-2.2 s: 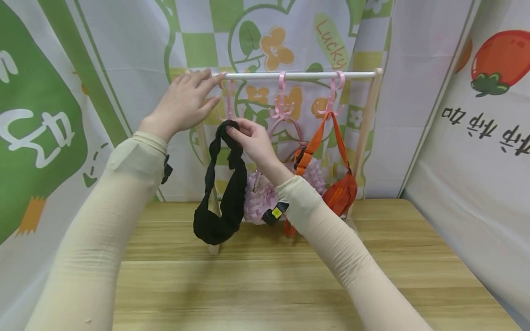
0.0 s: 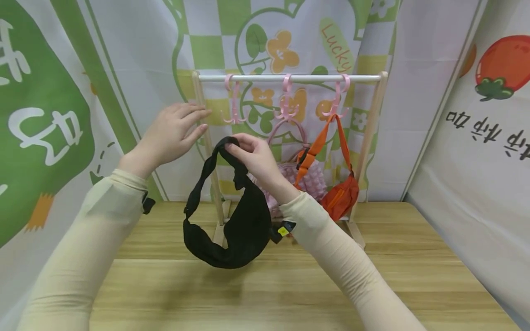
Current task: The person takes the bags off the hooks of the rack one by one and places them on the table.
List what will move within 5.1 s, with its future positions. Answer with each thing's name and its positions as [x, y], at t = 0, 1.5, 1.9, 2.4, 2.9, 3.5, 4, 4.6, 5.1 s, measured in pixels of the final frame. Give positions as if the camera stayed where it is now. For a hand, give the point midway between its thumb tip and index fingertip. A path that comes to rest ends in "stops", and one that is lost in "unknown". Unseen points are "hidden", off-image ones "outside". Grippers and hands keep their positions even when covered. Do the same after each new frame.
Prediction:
black crescent shoulder bag: [238, 239] [258, 230] [262, 232] [266, 230] [265, 232] [266, 234] [265, 238] stops
left hand: [204, 121] [224, 165] [232, 177] [236, 183] [237, 183] [238, 179] [235, 178] [236, 179] [238, 181]
right hand: [220, 145] [247, 145] [254, 143] [260, 145] [264, 147] [272, 152] [274, 156] [277, 162] [280, 165]

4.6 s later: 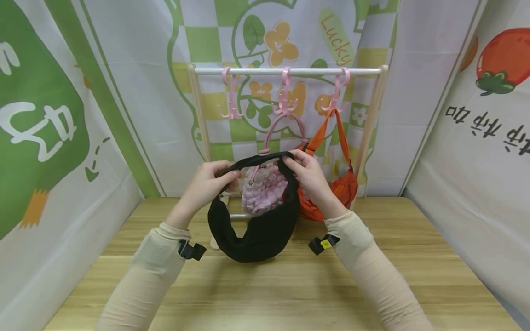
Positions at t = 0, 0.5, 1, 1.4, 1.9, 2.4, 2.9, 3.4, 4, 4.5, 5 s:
black crescent shoulder bag: [262, 237] [262, 239] [261, 242] [259, 243] [257, 247] [256, 247] [256, 246] [256, 247] [254, 248] [255, 251] [256, 253]
left hand: [233, 175] [236, 177] [234, 177] [230, 175] [226, 174] [222, 176] [218, 181] [219, 185] [214, 187] [211, 187] [210, 186]
right hand: [276, 158] [279, 161] [281, 163] [279, 166] [279, 171] [278, 178] [283, 180] [287, 181] [288, 182] [285, 185] [285, 187]

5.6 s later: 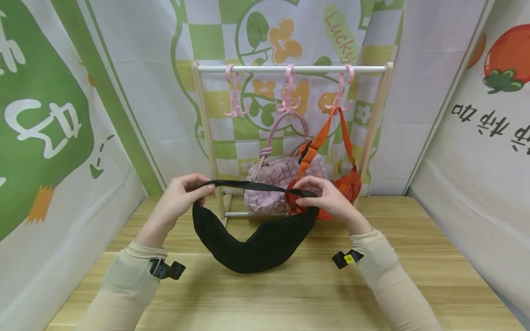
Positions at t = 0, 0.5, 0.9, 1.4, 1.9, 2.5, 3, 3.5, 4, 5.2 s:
black crescent shoulder bag: [258, 251] [256, 254] [255, 254] [255, 253] [254, 252] [254, 253] [252, 255] [245, 258] [239, 258] [225, 269]
left hand: [209, 186] [208, 187] [206, 190] [206, 192] [202, 194] [199, 194] [196, 195] [191, 195] [187, 198] [176, 206]
right hand: [289, 193] [291, 193] [292, 193] [293, 194] [293, 197] [294, 199] [292, 197] [290, 200] [285, 202] [271, 210]

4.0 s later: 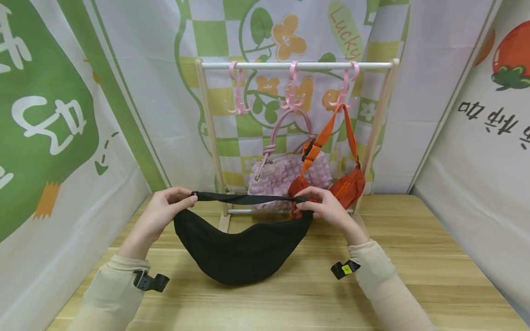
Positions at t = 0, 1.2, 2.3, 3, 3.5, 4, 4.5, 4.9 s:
black crescent shoulder bag: [242, 256] [228, 266] [225, 271] [224, 275] [225, 280] [223, 283] [221, 283] [218, 283]
left hand: [191, 195] [180, 203] [181, 213] [180, 218] [181, 224] [180, 228] stops
right hand: [288, 200] [274, 208] [269, 212] [267, 217] [267, 222] [265, 225] [263, 227] [260, 228]

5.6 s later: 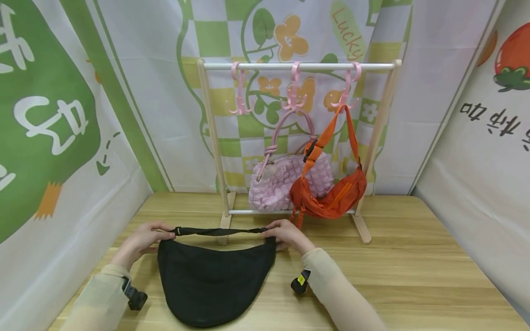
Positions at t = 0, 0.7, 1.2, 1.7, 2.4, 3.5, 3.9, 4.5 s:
left hand: [172, 232] [168, 236] [165, 238] [164, 240] [166, 242] [167, 242] [167, 241] [165, 235]

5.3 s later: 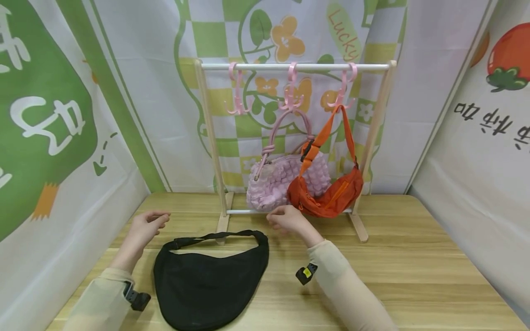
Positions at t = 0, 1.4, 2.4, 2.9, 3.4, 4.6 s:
left hand: [165, 212] [186, 194] [206, 180] [213, 175] [218, 172] [232, 161]
right hand: [261, 216] [267, 196] [272, 192] [274, 188] [279, 183] [285, 171]

